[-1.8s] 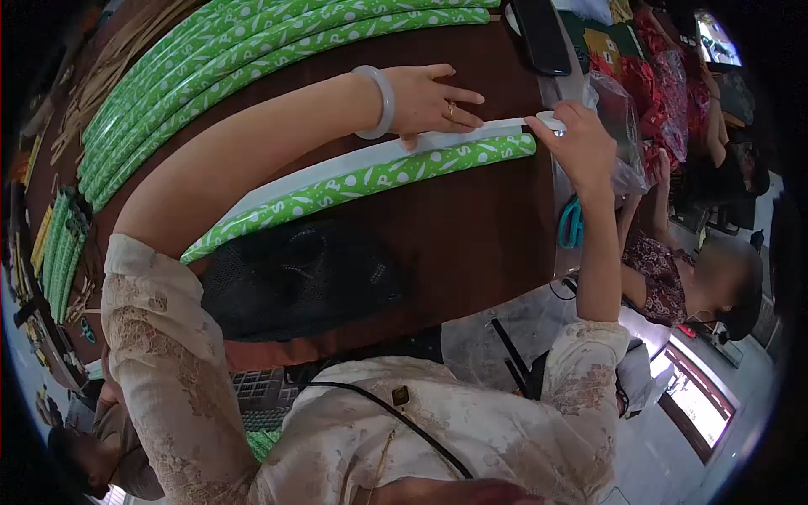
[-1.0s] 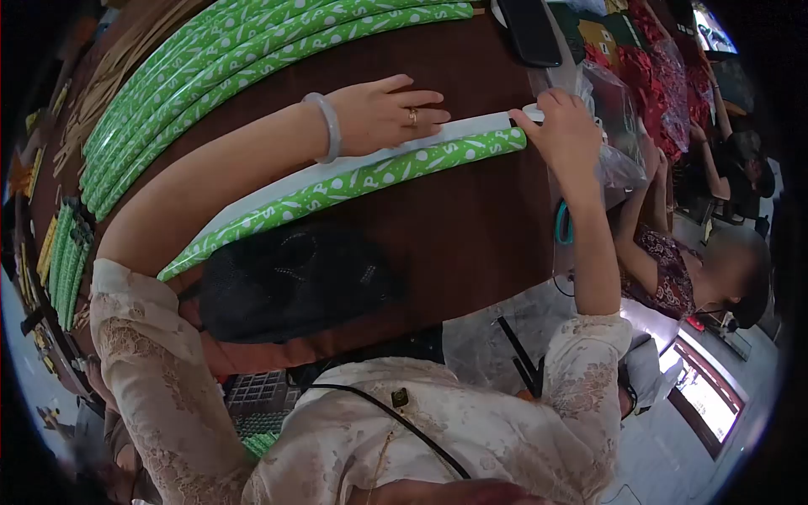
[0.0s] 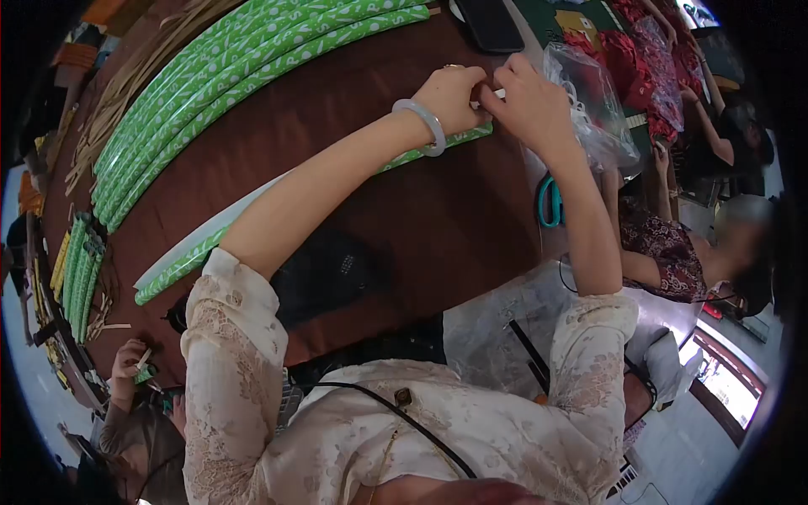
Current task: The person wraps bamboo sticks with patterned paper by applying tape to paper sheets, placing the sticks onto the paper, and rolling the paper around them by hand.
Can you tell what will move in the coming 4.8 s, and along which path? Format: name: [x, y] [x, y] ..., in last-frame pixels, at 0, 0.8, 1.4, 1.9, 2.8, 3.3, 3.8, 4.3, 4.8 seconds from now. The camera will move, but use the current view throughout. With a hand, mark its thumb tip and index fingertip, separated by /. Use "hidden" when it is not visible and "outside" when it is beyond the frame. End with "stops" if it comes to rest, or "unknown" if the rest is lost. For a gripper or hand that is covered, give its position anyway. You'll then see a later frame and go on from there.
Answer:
green patterned paper sheet: [316, 189] [285, 198] stops
white tape roll: [497, 95] [470, 78] [478, 80] [480, 81] [481, 80] [480, 75] [479, 75] [479, 74] [470, 67]
teal-handled scissors: [547, 194] [556, 185] [547, 153] [541, 141] [536, 136] [532, 143] stops
left hand: [485, 110]/[481, 93] [467, 92]/[457, 94] [472, 94]/[460, 100] [475, 98]/[463, 100] [477, 97]/[465, 94] [477, 96]/[464, 92] [478, 96]/[464, 93] [478, 96]/[462, 94] [471, 88]/[463, 87]
right hand: [484, 88]/[503, 88] [561, 201]/[579, 186] [543, 176]/[556, 131] [545, 156]/[539, 123] [540, 152]/[533, 123] [533, 155]/[529, 126] [524, 159]/[525, 131] [521, 159]/[524, 134] [525, 158]/[527, 127]

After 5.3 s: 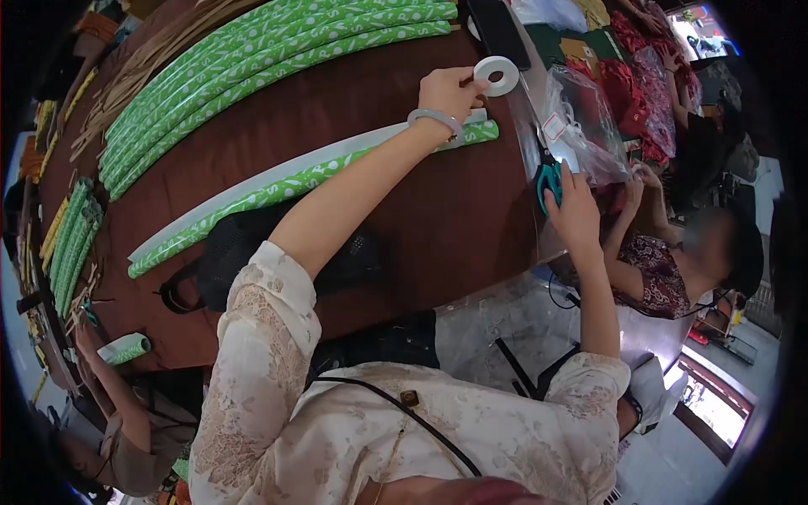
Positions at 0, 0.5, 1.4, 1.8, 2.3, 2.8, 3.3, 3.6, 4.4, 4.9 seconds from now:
green patterned paper sheet: [303, 177] [303, 177] [254, 194] [261, 182] [254, 189] [195, 223] [186, 226] [189, 225] [194, 220] [198, 219]
white tape roll: [495, 76] [527, 96] [519, 94] stops
left hand: [487, 88]/[485, 83] [502, 117]/[503, 107] [174, 258]/[169, 234] [181, 239]/[174, 222] [173, 254]/[159, 237] [133, 259]/[131, 247] stops
right hand: [549, 192]/[565, 163] [514, 209]/[530, 187] [433, 157]/[429, 124] [462, 146]/[455, 121] [463, 150]/[445, 122] [146, 245]/[145, 237] [137, 254]/[139, 245] stops

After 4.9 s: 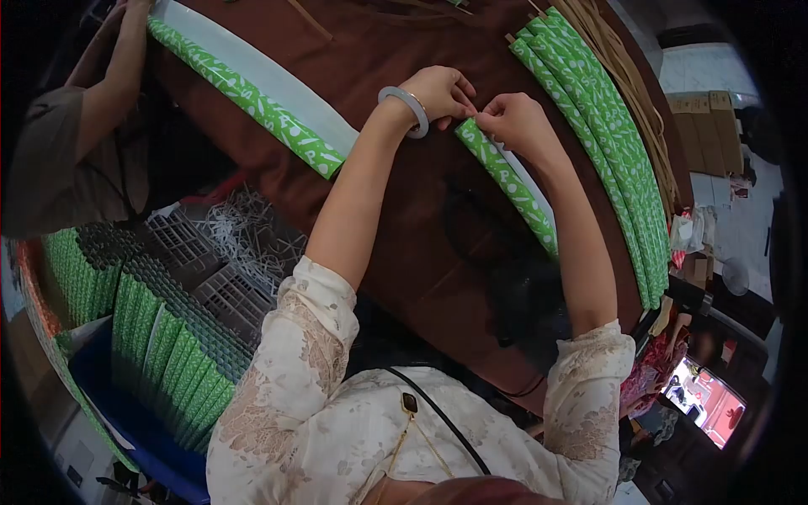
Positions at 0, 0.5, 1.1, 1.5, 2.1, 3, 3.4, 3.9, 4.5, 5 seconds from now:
green patterned paper sheet: [529, 202] [530, 205] [528, 204] [527, 205] [525, 205] [557, 242] [567, 255] [570, 265] [561, 265] [558, 261]
white tape backing strip: hidden hidden hidden hidden [481, 116] [596, 258] [614, 337] [614, 337] [642, 384] [610, 419]
left hand: [468, 112]/[469, 96] [469, 112]/[468, 95] [473, 113]/[471, 96] [471, 113]/[469, 95] [467, 111]/[468, 96] [475, 110]/[467, 96] [466, 105]/[470, 96] [551, 238]/[565, 226] [538, 230]/[558, 229] [536, 227]/[556, 226]
right hand: [477, 119]/[489, 127] [478, 121]/[489, 120] [481, 121]/[488, 121] [480, 121]/[489, 120] [474, 117]/[490, 123] [638, 298]/[634, 299] [634, 399]/[634, 394] [594, 315]/[601, 309] [644, 428]/[644, 418] [643, 439]/[641, 441]

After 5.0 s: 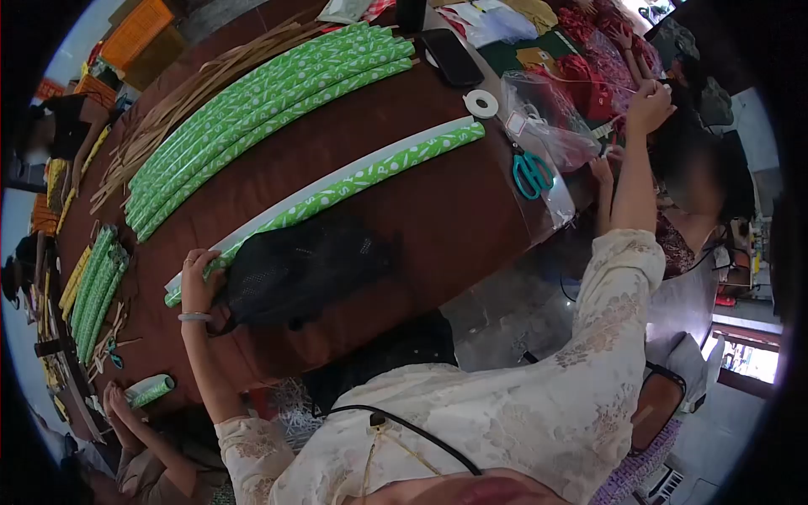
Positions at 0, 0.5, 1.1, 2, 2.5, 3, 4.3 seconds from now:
green patterned paper sheet: [316, 198] [318, 196] [311, 202] [275, 222] [270, 227] [269, 228] [287, 213]
white tape backing strip: [609, 124] [557, 113] [541, 111] hidden hidden hidden hidden
left hand: [216, 272]/[215, 254] [215, 272]/[214, 253] [216, 273]/[214, 255] [217, 277]/[208, 269] stops
right hand: [648, 77]/[654, 80] [568, 82]/[563, 88] [543, 103]/[538, 98] [229, 231]/[222, 232] [229, 243]/[224, 242] [227, 245]/[225, 245] [265, 212]/[261, 204]

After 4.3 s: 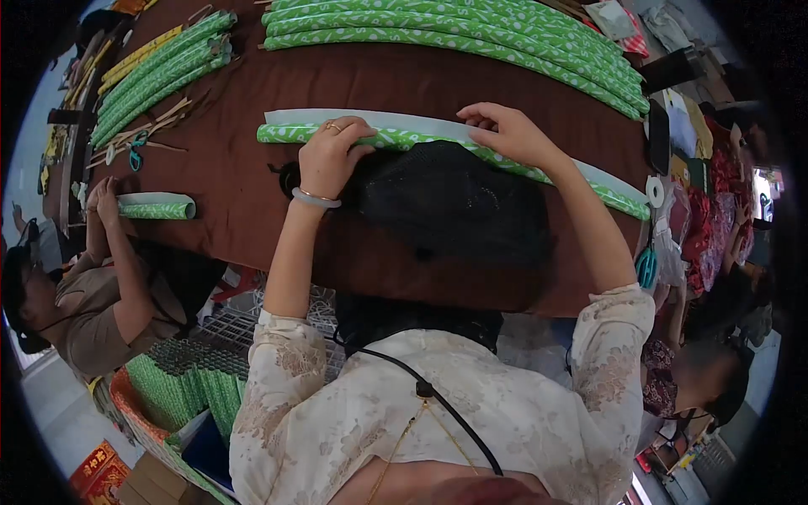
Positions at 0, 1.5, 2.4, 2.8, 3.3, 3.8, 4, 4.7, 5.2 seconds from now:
green patterned paper sheet: [465, 139] [474, 143] [436, 121] [435, 118] [434, 117] [449, 135] [476, 137] [421, 132] [421, 132]
left hand: [367, 147]/[369, 133] [365, 140]/[377, 119] [356, 139]/[357, 133] [359, 139]/[358, 131] [361, 141]/[362, 128] [361, 146]/[366, 120] [357, 145]/[368, 115] [283, 223]/[271, 212] [281, 226]/[270, 216]
right hand: [474, 130]/[467, 116] [597, 202]/[603, 182] [597, 186]/[603, 167] [600, 183]/[604, 165] [600, 189]/[603, 169] [604, 200]/[613, 178] [617, 189]/[621, 178] outside outside

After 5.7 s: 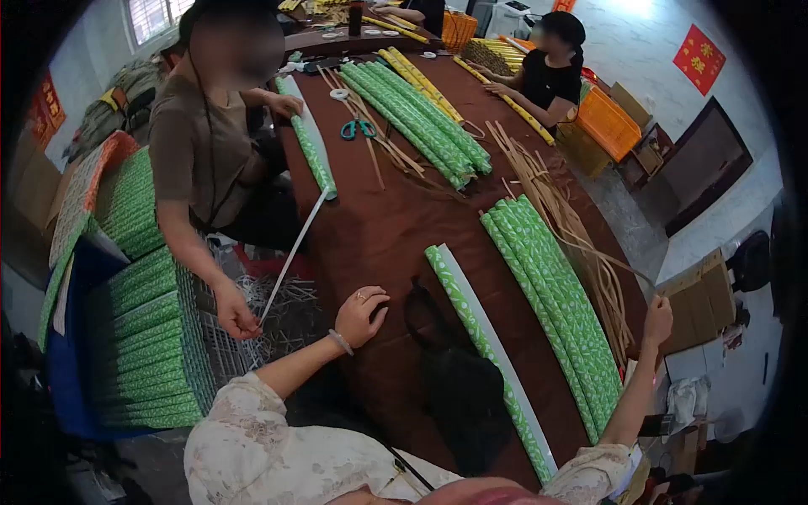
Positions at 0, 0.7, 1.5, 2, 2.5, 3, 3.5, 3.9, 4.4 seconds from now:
thin bamboo strip: [593, 252] [263, 414] [363, 423] [436, 423] [440, 442] [436, 442] [455, 457] [443, 451] [472, 431]
left hand: [384, 310]/[386, 300] [289, 482]/[310, 499] [266, 371]/[268, 372] [332, 311]/[332, 316] [368, 322]/[366, 325] [371, 322]/[368, 323] [374, 321]/[370, 322] [365, 313]/[363, 316] [373, 265]/[372, 272]
right hand: [659, 296]/[656, 308] [319, 502]/[328, 499] [558, 486]/[540, 483] outside [596, 452]/[606, 470] [595, 454]/[602, 473] [480, 498]/[493, 495] outside outside

